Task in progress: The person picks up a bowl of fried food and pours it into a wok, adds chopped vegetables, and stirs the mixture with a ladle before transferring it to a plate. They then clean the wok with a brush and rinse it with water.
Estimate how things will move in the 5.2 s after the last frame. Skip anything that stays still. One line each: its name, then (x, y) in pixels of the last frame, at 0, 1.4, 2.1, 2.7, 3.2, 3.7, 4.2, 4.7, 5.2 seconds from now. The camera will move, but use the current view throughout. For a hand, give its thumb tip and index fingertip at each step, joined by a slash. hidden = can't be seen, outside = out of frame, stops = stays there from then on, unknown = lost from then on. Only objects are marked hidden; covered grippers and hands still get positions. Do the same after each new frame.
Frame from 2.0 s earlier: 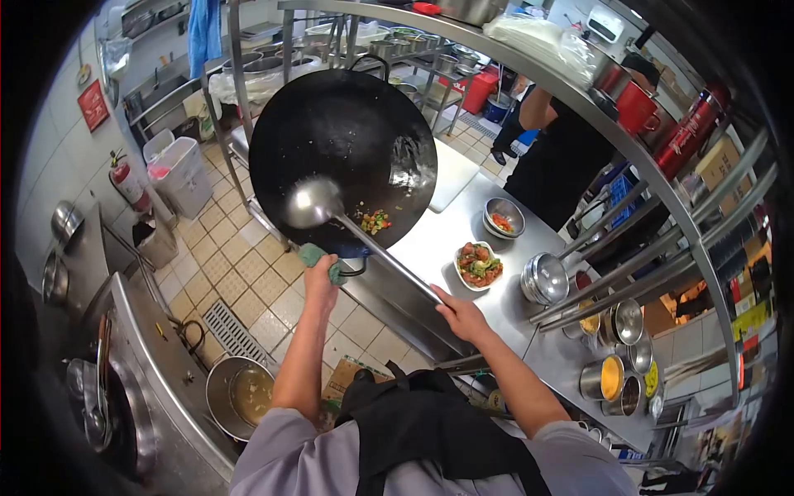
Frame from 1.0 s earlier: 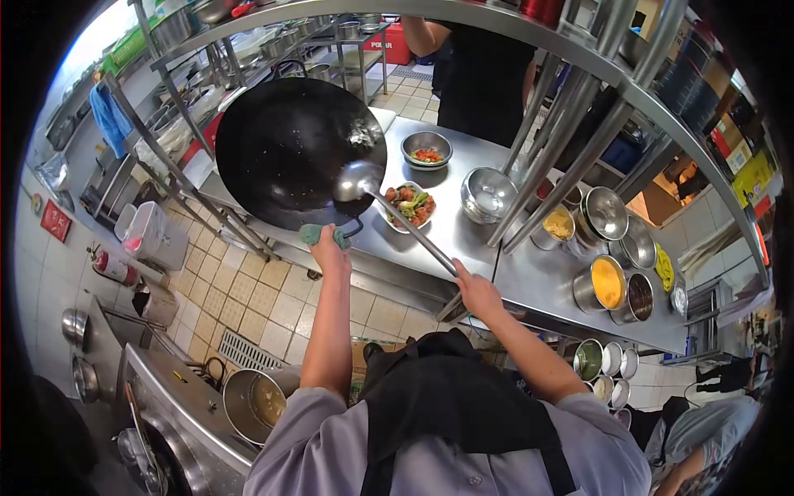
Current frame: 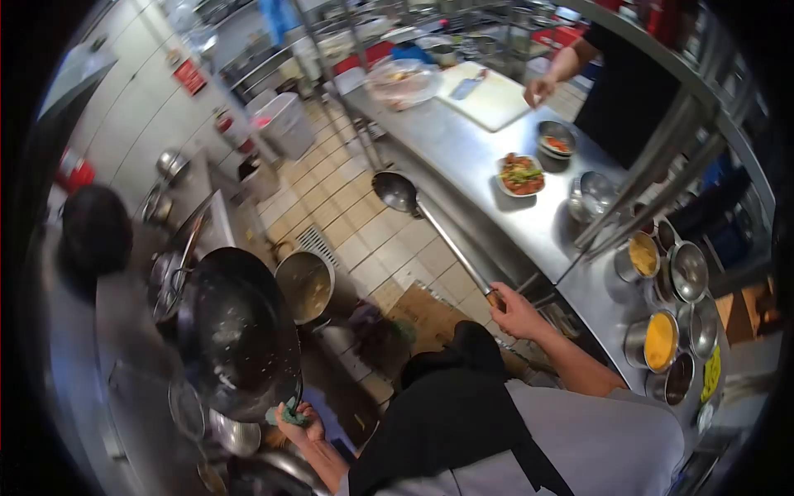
black wok: (238, 335) outside stops
long steel ladle with wooden grip: (440, 236) (208, 476) (248, 406) (262, 403) (262, 403) (262, 403) (262, 403) (262, 403) hidden
green cloth: (285, 414) outside (343, 477) stops
steel ingredient bowl: (556, 139) (556, 139) (556, 139) (556, 139) (551, 146) (449, 292) (254, 493) outside outside
chopped red and green vegetables: (557, 144) (557, 144) (557, 144) (557, 144) hidden hidden hidden outside outside
left hand: (280, 403)/(293, 402) outside (345, 474)/(327, 486) (399, 415)/(398, 412) (362, 377)/(356, 378) unknown
right hand: (490, 312)/(490, 290) (199, 480)/(200, 481) (277, 389)/(261, 392) (408, 241)/(403, 235) (539, 149)/(538, 134) unknown

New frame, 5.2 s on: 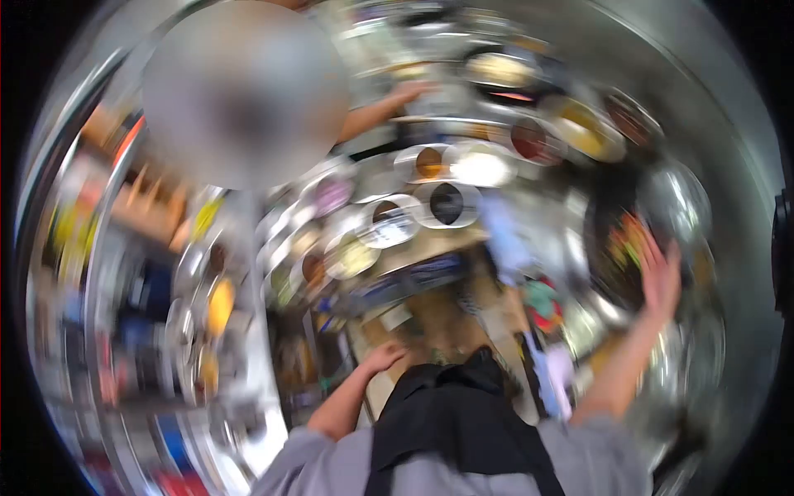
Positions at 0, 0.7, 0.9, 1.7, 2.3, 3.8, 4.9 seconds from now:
long steel ladle with wooden grip: hidden hidden hidden (589, 402) (608, 249) (509, 226) (592, 378)
green cloth: (540, 299) (540, 299) (540, 299) (540, 299) (530, 292) (464, 259) (551, 279)
steel ingredient bowl: (672, 207) (271, 462) (261, 474) hidden hidden hidden hidden
fried tofu cubes: hidden hidden hidden (632, 247) (632, 247) (632, 247) (617, 255)
left hand: (404, 352)/(401, 348) (286, 474)/(285, 470) (287, 476)/(294, 469) (519, 327)/(537, 308) (522, 312)/(530, 280) (473, 249)/(475, 268) (571, 275)/(569, 280)
right hand: (668, 247)/(651, 234) (317, 438)/(302, 428) (331, 434)/(325, 426) (548, 441)/(541, 436) (564, 371)/(584, 351) (518, 295)/(502, 278) (547, 477)/(587, 449)

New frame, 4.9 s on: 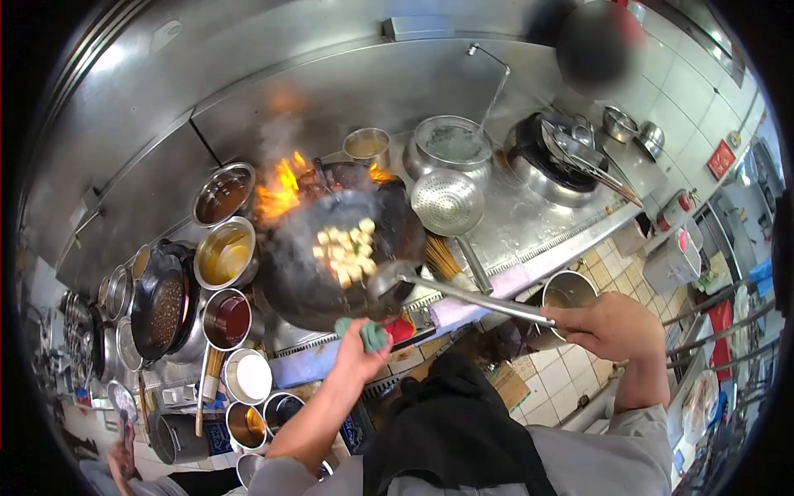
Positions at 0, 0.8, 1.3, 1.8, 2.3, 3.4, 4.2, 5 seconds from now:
black wok: (340, 254) (343, 262) (333, 239) (335, 222) (336, 224) (343, 240) (345, 242) (374, 254)
long steel ladle with wooden grip: (465, 296) (428, 299) (386, 252) (394, 203) (392, 242) (385, 243) (382, 245) (403, 274)
green cloth: (365, 332) (370, 329) (366, 306) (352, 285) (345, 285) (370, 315) (370, 327) (386, 330)
fried tofu cubes: (347, 252) (335, 253) (310, 221) (331, 223) (339, 243) (317, 234) (320, 212) (362, 251)
chopped red and green vegetables: hidden hidden hidden hidden (315, 246) (316, 244) (325, 237) (357, 266)
left hand: (362, 311)/(368, 312) (366, 308)/(375, 314) (369, 296)/(372, 298) (350, 269)/(360, 272) (347, 270)/(352, 276) (376, 304)/(380, 307) (373, 309)/(377, 312) (385, 309)/(390, 312)
right hand: (563, 337)/(538, 305) (538, 322)/(515, 301) (464, 308)/(456, 284) (422, 246)/(419, 230) (445, 269)/(434, 256) (451, 278)/(437, 257) (451, 281)/(439, 263) (461, 284)/(449, 293)

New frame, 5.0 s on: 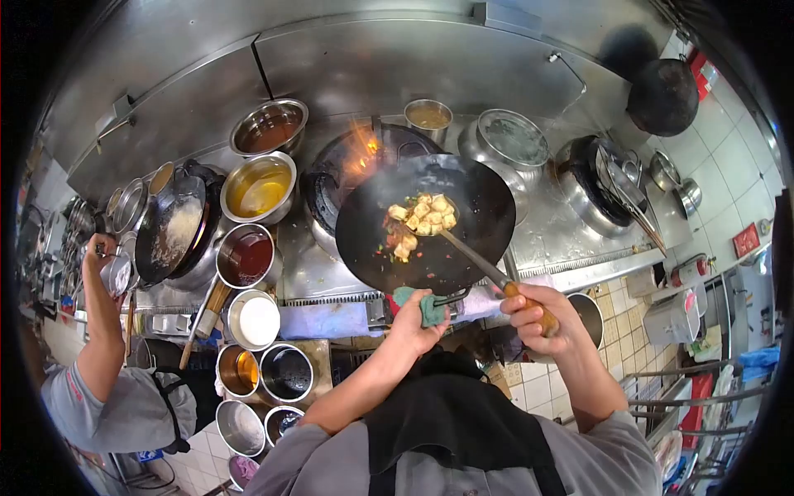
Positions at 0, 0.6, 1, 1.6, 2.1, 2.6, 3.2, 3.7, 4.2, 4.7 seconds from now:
black wok: (426, 227) (399, 206) (403, 211) (404, 216) (482, 262) (618, 384) (609, 430) stops
long steel ladle with wooden grip: (471, 257) (467, 264) (442, 280) (438, 318) (522, 369) (615, 479) outside outside outside (598, 469)
green cloth: (422, 306) (411, 302) (407, 298) (385, 300) (410, 348) (558, 398) (583, 399) (586, 389) (580, 393) (579, 396)
fried tofu cubes: (422, 221) (414, 218) (403, 220) (405, 236) (471, 250) (638, 395) outside stops
chopped red and green vegetables: (399, 233) (370, 190) (376, 229) (377, 237) (438, 267) (609, 380) (609, 423) (605, 419) (598, 422) (603, 417)
left hand: (427, 284)/(430, 288) (419, 293)/(417, 293) (416, 286)/(415, 288) (396, 295)/(394, 296) (422, 348)/(419, 346) (564, 398)/(562, 402) (583, 405)/(579, 407) (585, 398)/(581, 399) (579, 403)/(575, 403) (581, 405)/(577, 404)
right hand: (525, 282)/(511, 287) (523, 300)/(518, 301) (489, 331)/(476, 326) (457, 377)/(447, 370) (526, 446)/(515, 430) outside outside outside outside (558, 485)/(562, 488)

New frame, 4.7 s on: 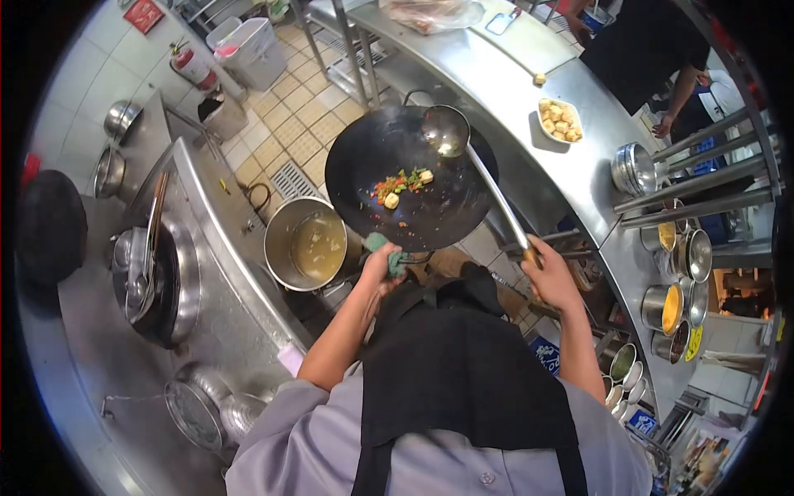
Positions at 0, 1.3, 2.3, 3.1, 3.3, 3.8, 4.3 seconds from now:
black wok: (412, 177) (410, 210) (444, 160) (410, 194) (413, 210) (431, 225) (453, 220)
long steel ladle with wooden grip: (486, 180) (606, 163) (565, 144) (469, 168) (436, 207) (535, 193) (618, 154)
green cloth: (386, 254) (377, 280) (419, 219) (378, 268) (387, 274) (396, 285) (426, 283)
chopped red and green vegetables: (399, 187) (401, 218) (432, 165) (395, 197) (398, 216) (421, 235) (443, 231)
left hand: (397, 245)/(396, 250) (387, 272)/(390, 275) (430, 211)/(430, 215) (389, 261)/(391, 267) (399, 268)/(400, 274) (409, 278)/(412, 277) (436, 274)/(437, 277)
right hand: (526, 264)/(528, 240) (609, 241)/(611, 224) (574, 242)/(587, 216) (497, 244)/(504, 215) (464, 259)/(467, 239) (554, 282)/(554, 260) (608, 229)/(620, 210)

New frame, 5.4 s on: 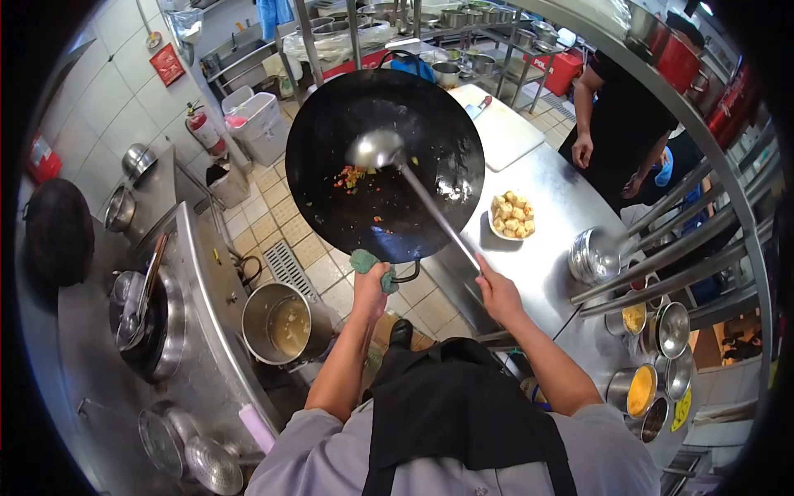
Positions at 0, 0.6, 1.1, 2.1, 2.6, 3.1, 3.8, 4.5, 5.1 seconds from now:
black wok: (385, 165) (413, 96) (441, 92) (468, 110) (474, 114) (481, 112) (491, 112) (495, 123) (496, 127)
long steel ladle with wooden grip: (424, 201) (465, 185) (489, 167) (503, 172) (538, 184) (539, 171) (539, 227) (538, 193) (526, 231)
green cloth: (373, 269) (382, 173) (409, 163) (416, 173) (419, 172) (431, 176) (444, 183) (450, 200) (461, 199)
chopped red and green vegetables: (354, 177) (409, 119) (436, 141) (458, 158) (470, 158) (483, 161) (497, 171) (511, 182) (502, 192)
left hand: (386, 264)/(381, 261) (396, 173)/(392, 171) (424, 164)/(418, 162) (426, 172)/(426, 170) (432, 173)/(431, 173) (444, 180)/(441, 176) (458, 182)/(455, 178) (463, 198)/(460, 195) (475, 199)/(468, 194)
right hand: (481, 278)/(481, 253) (503, 261)/(505, 241) (521, 247)/(526, 231) (558, 250)/(559, 231) (586, 260)/(589, 244) (566, 254)/(571, 238) (565, 298)/(572, 281) (561, 278)/(568, 264) (529, 311)/(541, 294)

